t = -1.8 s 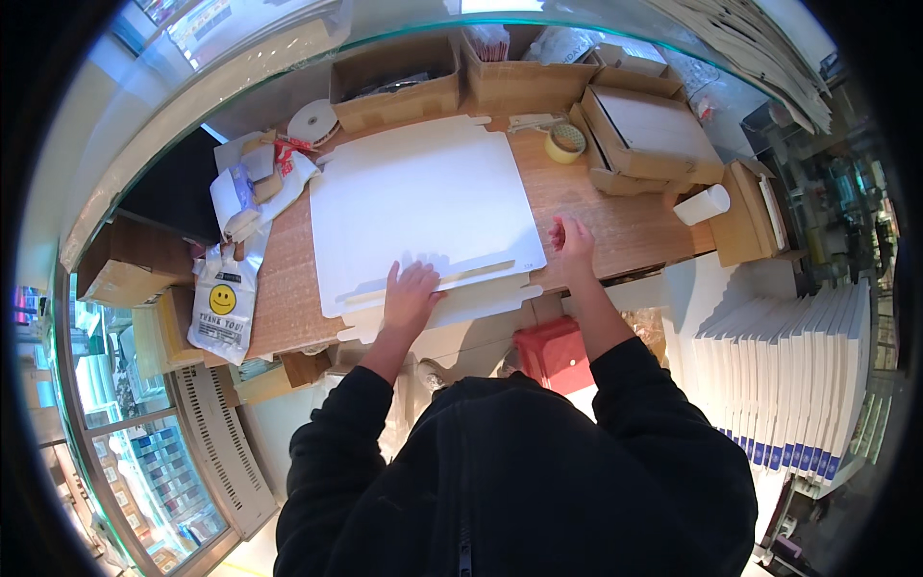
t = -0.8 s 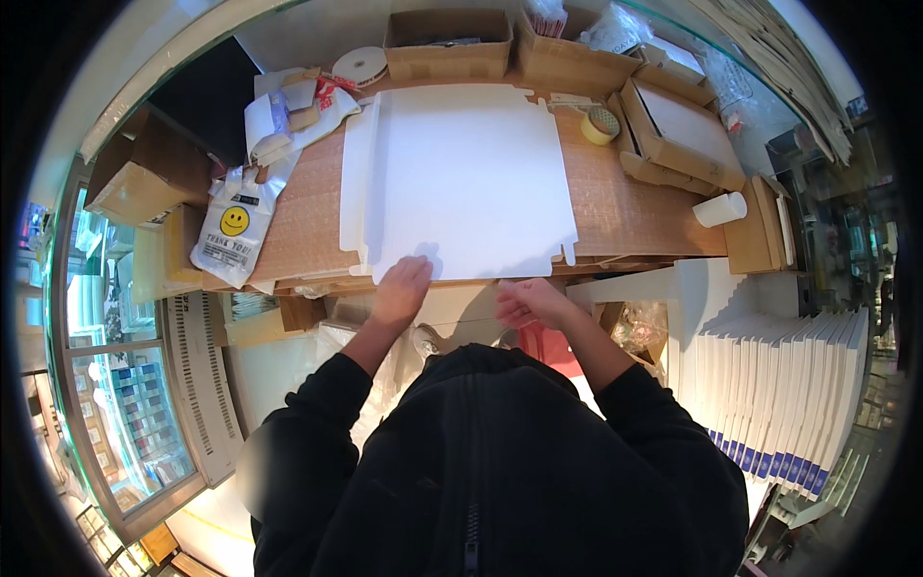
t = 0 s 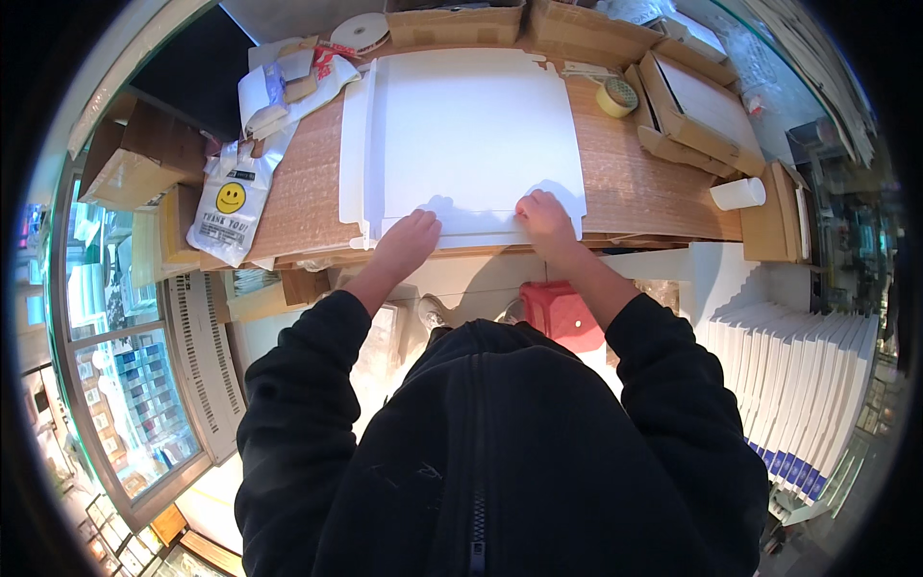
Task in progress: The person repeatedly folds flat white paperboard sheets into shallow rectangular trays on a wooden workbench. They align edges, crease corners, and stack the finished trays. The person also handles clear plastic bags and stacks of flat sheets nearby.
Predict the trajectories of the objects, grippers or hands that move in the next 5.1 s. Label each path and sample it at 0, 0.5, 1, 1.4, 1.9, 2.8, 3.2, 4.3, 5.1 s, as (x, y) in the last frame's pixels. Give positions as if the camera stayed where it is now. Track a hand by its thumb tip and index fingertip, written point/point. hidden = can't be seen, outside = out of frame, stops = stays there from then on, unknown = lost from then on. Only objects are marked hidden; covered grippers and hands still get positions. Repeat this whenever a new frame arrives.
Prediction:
left hand: (431, 238)/(432, 233) (427, 231)/(421, 226) (458, 216)/(447, 220) (404, 204)/(398, 216) (473, 223)/(468, 191) (458, 259)/(466, 232) (434, 263)/(436, 241) (433, 239)/(435, 232) (433, 212)/(420, 199)
right hand: (512, 222)/(520, 213) (501, 228)/(502, 225) (494, 212)/(510, 209) (525, 202)/(530, 215) (590, 171)/(581, 176) (541, 225)/(528, 221) (525, 257)/(524, 239) (477, 234)/(481, 227) (515, 198)/(529, 188)

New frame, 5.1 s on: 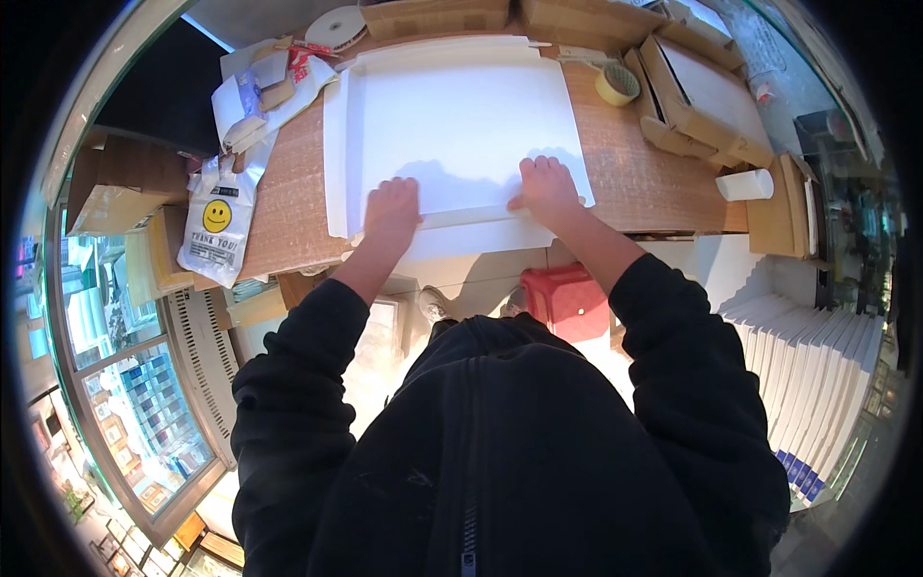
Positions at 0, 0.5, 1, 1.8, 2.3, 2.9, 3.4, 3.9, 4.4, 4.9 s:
white paperboard tray blank: (461, 131) (459, 133) (455, 135) (524, 154) (460, 144) (454, 145) (455, 142) (451, 133) stops
left hand: (426, 215)/(411, 203) (434, 222)/(425, 228) (375, 195)/(377, 201) (448, 265)/(461, 242) (424, 265)/(432, 249) (436, 241)/(434, 236) (439, 242)/(438, 235) (409, 209)/(397, 203) (432, 221)/(424, 227) (400, 215)/(393, 220)
right hand: (512, 196)/(526, 184) (496, 203)/(506, 211) (568, 169)/(562, 183) (617, 210)/(601, 196) (514, 256)/(514, 244) (511, 213)/(520, 201) (488, 236)/(488, 231) (512, 195)/(521, 186) (475, 212)/(486, 216) (539, 182)/(536, 189)

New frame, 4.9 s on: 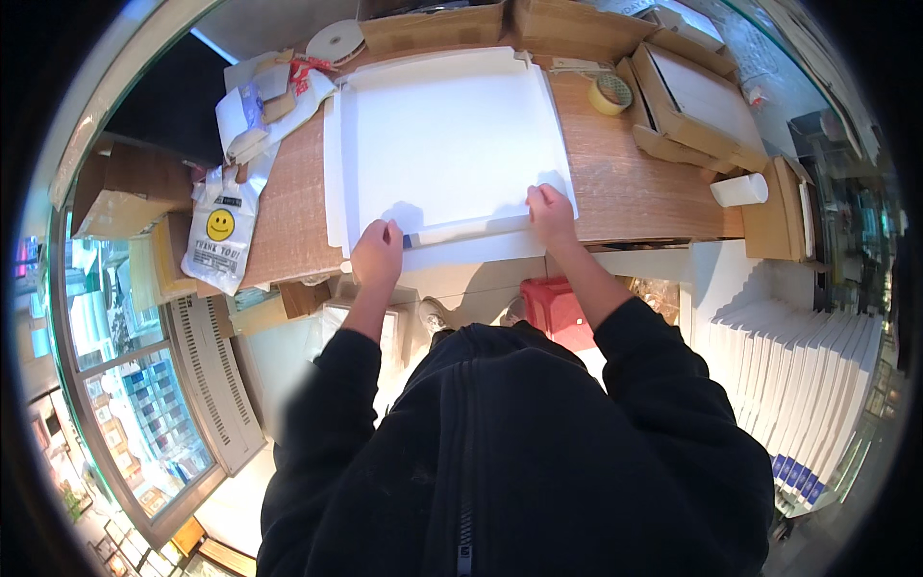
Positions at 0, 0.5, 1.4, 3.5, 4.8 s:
white paperboard tray blank: (447, 144) (453, 147) (445, 164) (451, 154) (483, 157)
left hand: (398, 226)/(391, 231) (468, 236)/(464, 215) (452, 287)/(457, 275) (384, 262)/(389, 256) (457, 284)/(443, 278)
right hand: (534, 193)/(531, 199) (564, 226)/(559, 213) (557, 252)/(560, 244) (555, 234)/(552, 232) (507, 266)/(504, 257)

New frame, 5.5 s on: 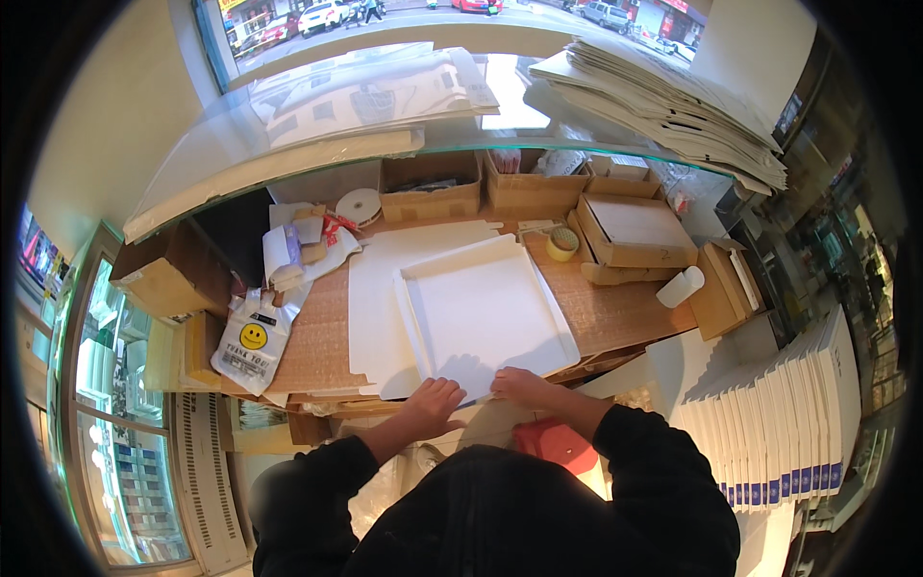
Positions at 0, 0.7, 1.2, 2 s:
white paperboard tray blank: (480, 314) (434, 299) (435, 301) (484, 328)
left hand: (456, 410)/(454, 403) (446, 386)/(448, 382) (444, 386)/(448, 381) (373, 372)/(368, 368)
right hand: (494, 399)/(495, 394) (471, 391)/(466, 385) (492, 404)/(486, 388) (560, 328)/(566, 310)

